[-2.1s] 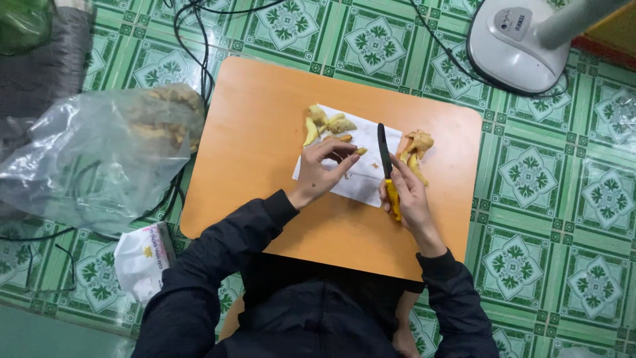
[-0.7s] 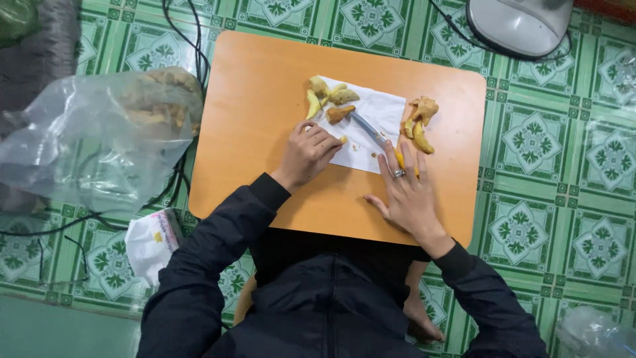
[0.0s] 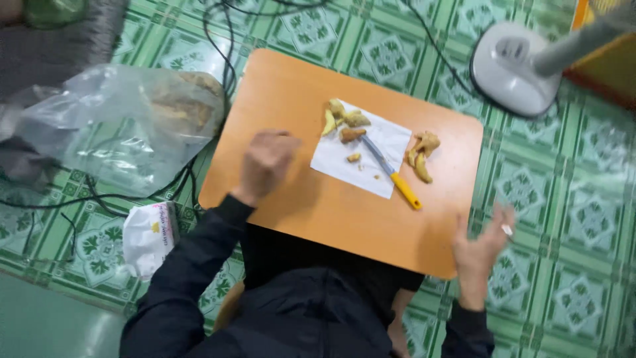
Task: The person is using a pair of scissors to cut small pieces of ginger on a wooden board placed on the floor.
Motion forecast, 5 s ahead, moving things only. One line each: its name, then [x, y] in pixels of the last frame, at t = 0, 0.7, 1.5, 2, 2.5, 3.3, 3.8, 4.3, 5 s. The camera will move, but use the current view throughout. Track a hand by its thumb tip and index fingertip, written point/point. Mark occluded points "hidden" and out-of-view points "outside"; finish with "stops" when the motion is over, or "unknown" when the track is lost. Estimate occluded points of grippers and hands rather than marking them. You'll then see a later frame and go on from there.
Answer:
small orange wooden table: [344, 162] [355, 197] [349, 186] [350, 191] [351, 188] [347, 182] [344, 186] [338, 189] [352, 193]
left hand: [291, 146]/[299, 143] [219, 145]/[247, 139] [216, 134]/[240, 130] [223, 137]/[240, 133] [229, 130]/[239, 127] [224, 134]/[252, 139] [238, 147]/[246, 139] [277, 120]/[261, 89] [301, 107]/[305, 91]
right hand: [456, 215]/[494, 202] [513, 236]/[496, 212] [526, 236]/[481, 200] [530, 240]/[481, 204] [530, 236]/[482, 200] [517, 219]/[473, 194] [521, 191]/[521, 177] [466, 147]/[489, 141] [450, 154]/[489, 128]

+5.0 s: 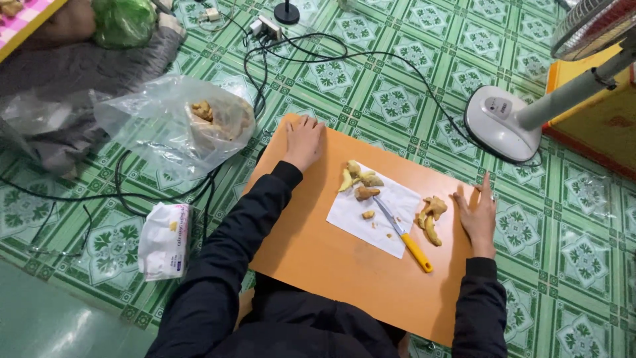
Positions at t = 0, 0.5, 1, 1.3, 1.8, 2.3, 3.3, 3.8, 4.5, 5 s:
yellow-handled knife: [401, 233] [401, 233] [401, 233] [401, 233] [401, 233] [401, 233] [411, 223] [427, 202] [399, 207] [394, 207]
small ginger piece: [368, 214] [368, 214] [368, 214] [368, 214] [368, 214] [371, 202] [375, 180] [376, 188] [382, 199] [385, 202]
small orange wooden table: [358, 225] [354, 230] [352, 237] [348, 231] stops
left hand: [316, 141]/[322, 127] [315, 141]/[318, 132] [328, 138]/[328, 126] [358, 189]/[356, 185] [371, 223]/[368, 212] [372, 215]/[367, 211] [372, 184]/[369, 177] [373, 188]/[376, 182] [379, 201]/[378, 196] [382, 207]/[380, 199]
right hand: [452, 194]/[487, 174] [451, 197]/[485, 177] [448, 203]/[485, 181] [449, 206]/[492, 187] [453, 201]/[496, 183] [456, 198]/[493, 180] [420, 239]/[418, 225] [424, 217]/[431, 207] [400, 219]/[403, 201] [395, 221]/[394, 194]

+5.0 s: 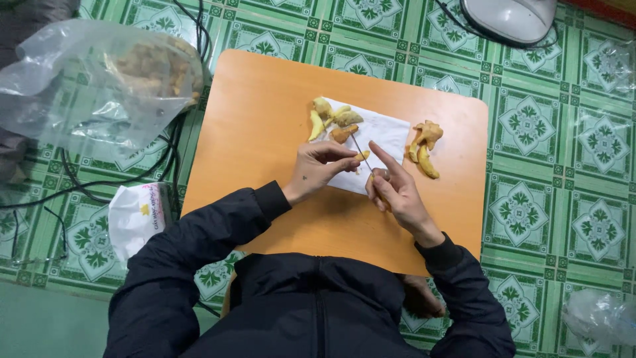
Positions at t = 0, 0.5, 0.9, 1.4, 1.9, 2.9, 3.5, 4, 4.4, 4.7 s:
yellow-handled knife: [371, 169] [371, 171] [375, 169] [379, 165] [375, 169] [374, 170] [373, 168] [380, 160] [373, 165] [388, 156]
right hand: [376, 177]/[372, 143] [374, 177]/[369, 148] [381, 176]/[371, 148] [386, 171]/[375, 152] [380, 173]/[371, 149] [380, 177]/[371, 149] [379, 176]/[371, 149] [388, 170]/[379, 149] [380, 175]/[372, 151] [393, 165]/[384, 142]

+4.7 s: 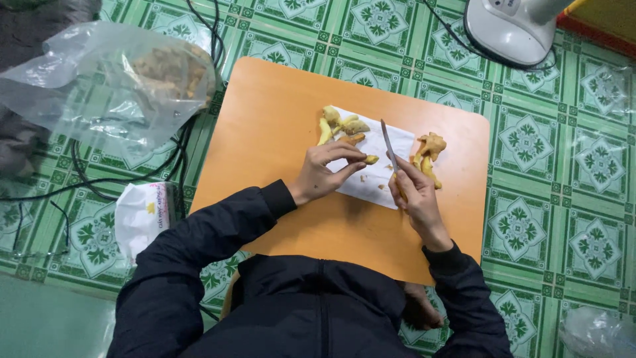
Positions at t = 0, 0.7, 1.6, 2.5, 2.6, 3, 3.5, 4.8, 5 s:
yellow-handled knife: [395, 164] [379, 170] stops
left hand: [365, 161]/[366, 159] [368, 163]/[369, 160] [369, 164]/[368, 160] [367, 162]/[367, 158] [367, 162]/[367, 157] [368, 164]/[367, 160] [368, 164]/[367, 159] [364, 163]/[363, 155] [360, 158]/[357, 148]
right hand: [400, 172]/[392, 150] [385, 181]/[380, 152] [382, 180]/[379, 153] [390, 175]/[384, 154] [386, 178]/[382, 151] [389, 175]/[382, 155] stops

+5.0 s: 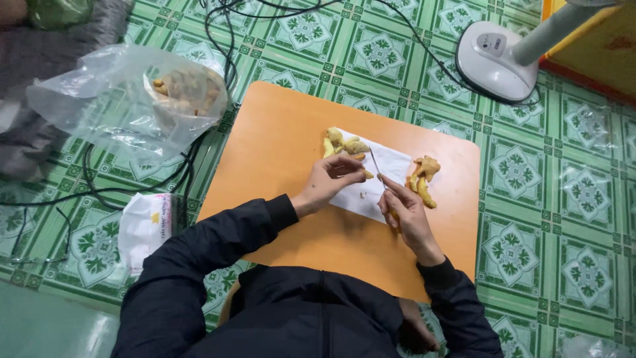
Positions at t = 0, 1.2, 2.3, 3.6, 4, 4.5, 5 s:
left hand: [363, 175]/[361, 166] [370, 185]/[368, 165] [372, 176]/[363, 168] [369, 177]/[363, 170] [367, 177]/[360, 170] [368, 184]/[361, 175] [370, 188]/[364, 175]

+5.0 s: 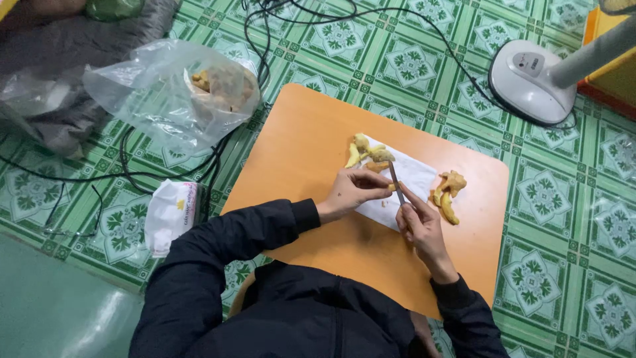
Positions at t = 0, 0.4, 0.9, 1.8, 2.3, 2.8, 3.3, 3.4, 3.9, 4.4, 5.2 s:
yellow-handled knife: [400, 197] [410, 188] [398, 196] [402, 194] stops
left hand: [393, 194]/[388, 181] [391, 189]/[386, 177] [389, 186]/[386, 176] [387, 183]/[385, 175] [386, 181]/[385, 176] [387, 180]/[387, 177] [392, 186]/[391, 174] stops

